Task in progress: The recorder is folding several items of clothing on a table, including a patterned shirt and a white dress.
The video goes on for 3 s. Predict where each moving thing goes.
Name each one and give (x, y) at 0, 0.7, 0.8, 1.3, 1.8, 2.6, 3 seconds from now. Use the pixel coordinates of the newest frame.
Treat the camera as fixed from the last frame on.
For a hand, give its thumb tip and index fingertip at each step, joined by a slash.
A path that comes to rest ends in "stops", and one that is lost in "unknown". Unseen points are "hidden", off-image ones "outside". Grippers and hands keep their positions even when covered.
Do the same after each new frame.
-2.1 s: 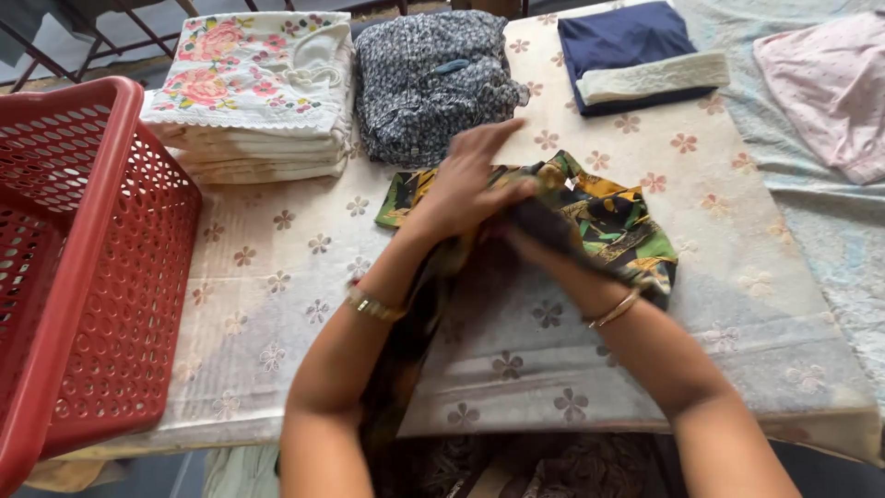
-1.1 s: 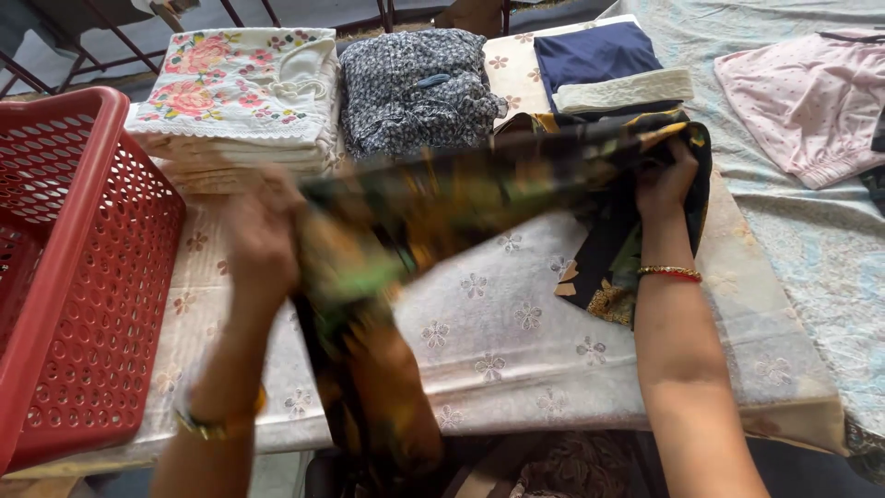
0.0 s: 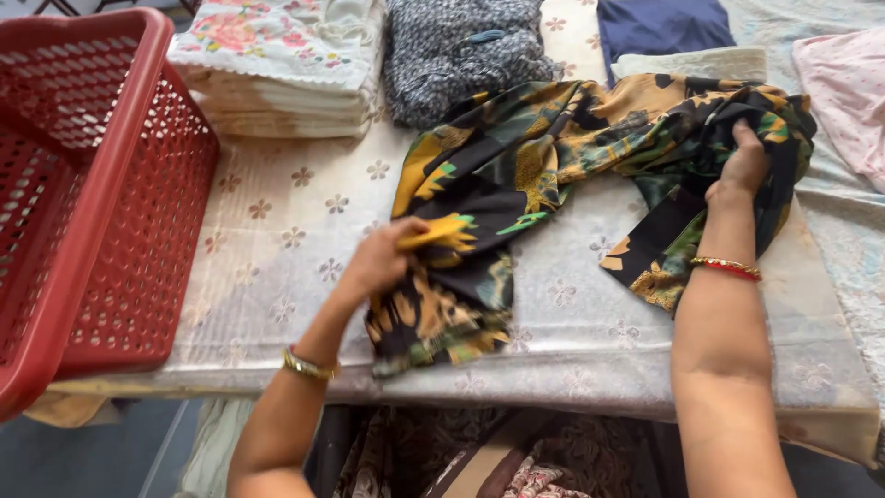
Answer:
black, yellow and green patterned dress: (567, 138) (501, 169) (472, 173) (420, 172) (410, 201) (402, 204) (401, 195)
left hand: (403, 251)/(418, 221) (384, 183)/(379, 174) (363, 179)/(373, 164) (465, 239)/(454, 188) (312, 180)/(327, 187) (251, 193)/(243, 173) (172, 198)/(181, 193)
right hand: (744, 119)/(742, 110) (696, 121)/(695, 104) (547, 183)/(550, 161) (437, 282)/(417, 264) (458, 276)/(455, 257) (552, 220)/(538, 195) (656, 119)/(656, 118)

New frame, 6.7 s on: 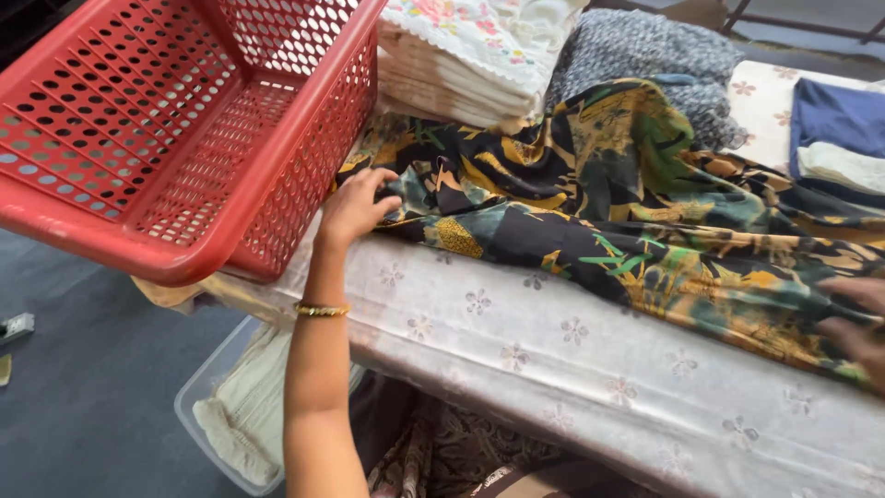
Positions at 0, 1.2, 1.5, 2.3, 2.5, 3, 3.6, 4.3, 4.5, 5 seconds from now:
black, yellow and green patterned dress: (622, 228) (628, 248) (640, 258) (659, 267) (643, 258) (626, 258) (634, 262) (623, 259) (619, 259) (619, 266)
left hand: (396, 201)/(393, 181) (419, 201)/(428, 187) (475, 246)/(483, 213) (474, 159)/(480, 147) (452, 131)/(455, 123) (429, 177)/(434, 163) (453, 118)/(457, 115) (455, 144)/(474, 122) (448, 142)/(467, 126) (428, 154)/(424, 126)
right hand: (818, 320)/(828, 295) (674, 281)/(670, 253) (678, 280)/(680, 257) (754, 238)/(753, 226) (691, 202)/(685, 193) (676, 180)/(676, 180) (728, 189)/(732, 187) (722, 201)/(734, 197) (729, 204)/(736, 201) (743, 214)/(736, 205)

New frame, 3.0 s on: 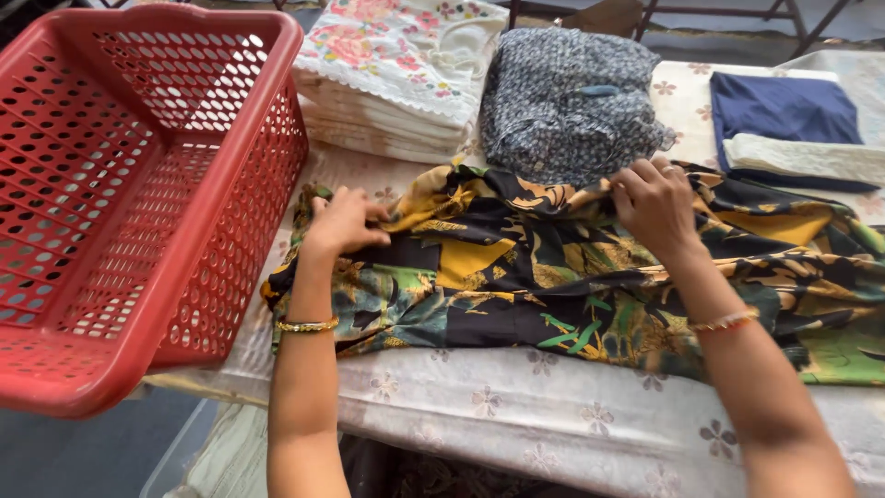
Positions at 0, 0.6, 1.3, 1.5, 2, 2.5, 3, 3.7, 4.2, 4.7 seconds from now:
black, yellow and green patterned dress: (588, 270) (596, 272) (587, 269) (583, 269) (585, 274) (587, 277) (595, 280) (586, 279) (587, 276) (568, 271)
left hand: (378, 223)/(381, 207) (389, 160)/(393, 156) (398, 184)/(413, 158) (391, 183)/(407, 163) (375, 196)/(365, 168) (362, 172)/(358, 160) (363, 186)/(359, 188) (336, 191)/(330, 179) (338, 167)/(334, 161) (353, 259)/(333, 238)
right hand: (619, 185)/(620, 185) (671, 184)/(674, 182) (669, 194)/(679, 189) (676, 196)/(681, 193) (691, 202)/(682, 194) (702, 206)/(685, 198) (722, 208)/(705, 209) (640, 215)/(648, 195) (668, 206)/(665, 198) (597, 201)/(595, 194)

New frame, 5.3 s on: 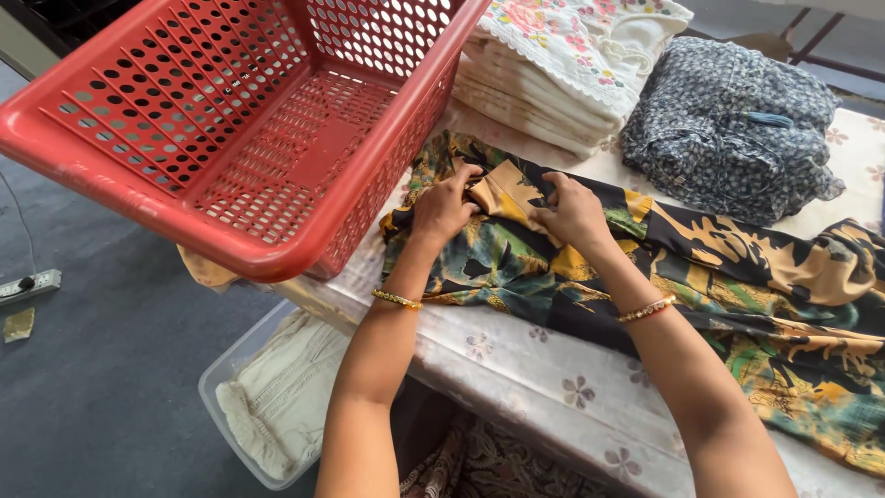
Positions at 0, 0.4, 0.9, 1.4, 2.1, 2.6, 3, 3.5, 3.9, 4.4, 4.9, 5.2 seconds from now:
black, yellow and green patterned dress: (698, 297) (698, 300) (725, 310) (728, 298) (714, 302) (770, 339) (718, 316) (708, 295) (701, 297) (674, 300) (732, 330) (736, 312)
left hand: (478, 207)/(476, 171) (474, 205)/(478, 193) (480, 211)/(469, 182) (493, 187)/(501, 164) (459, 177)/(467, 189) (498, 245)/(515, 197) (493, 242)/(510, 197) (688, 265)/(705, 226) (682, 273)/(699, 239) (673, 274)/(696, 231) (688, 276)/(706, 241) (689, 272)/(706, 236)
right hand: (530, 211)/(545, 175) (534, 214)/(542, 188) (581, 168)/(581, 133) (587, 177)/(570, 145) (571, 290)/(560, 281) (706, 308)/(696, 281) outside outside outside outside outside outside

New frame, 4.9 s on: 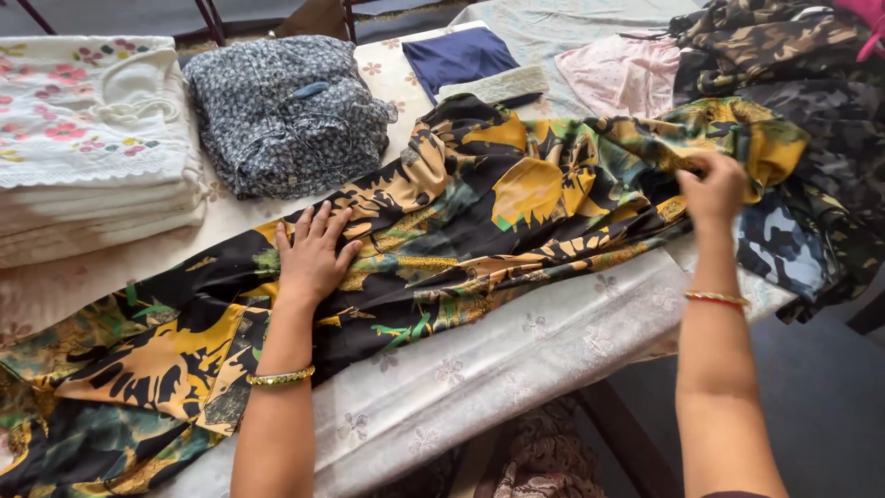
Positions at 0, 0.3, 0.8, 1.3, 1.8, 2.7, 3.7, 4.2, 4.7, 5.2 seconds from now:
black, yellow and green patterned dress: (422, 249) (412, 235) (410, 239) (432, 252) (431, 230) (445, 221) (464, 220) (462, 205) (456, 209) (453, 217)
left hand: (358, 244)/(346, 208) (356, 240)/(343, 205) (355, 240)/(342, 205) (356, 242)/(343, 207) (354, 242)/(342, 208) (338, 240)/(338, 210) (422, 268)/(421, 240) (426, 270)/(418, 263) (372, 250)/(372, 221) (375, 246)/(377, 227)
right hand: (683, 173)/(694, 161) (544, 117)/(536, 105) (588, 112)/(581, 111) (611, 158)/(611, 154) (694, 34)/(703, 35) (781, 3)/outside (746, 164)/(746, 170) (881, 97)/(884, 90) (692, 32)/(726, 13) (627, 137)/(622, 115)

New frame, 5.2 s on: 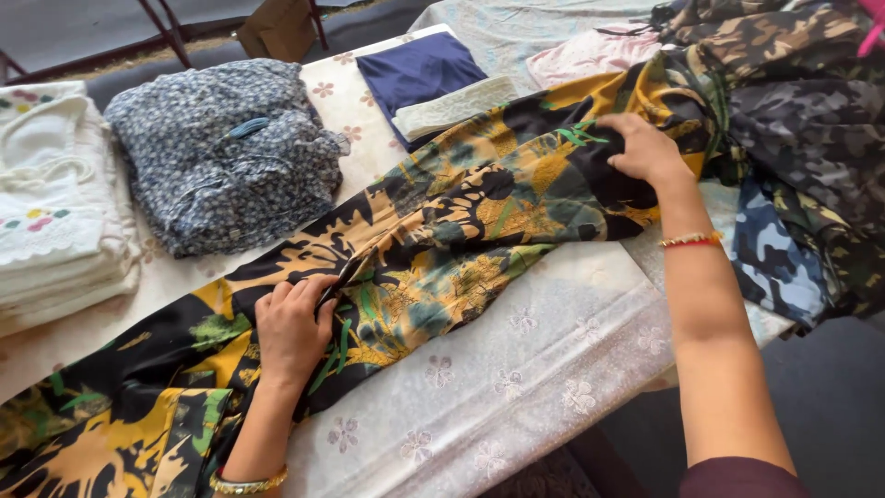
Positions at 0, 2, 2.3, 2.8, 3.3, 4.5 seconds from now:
black, yellow and green patterned dress: (422, 256) (394, 274) (396, 250) (421, 227) (429, 227) (439, 234)
left hand: (333, 300)/(334, 279) (219, 346)/(215, 328) (332, 327)/(320, 300) (395, 297)/(377, 250) stops

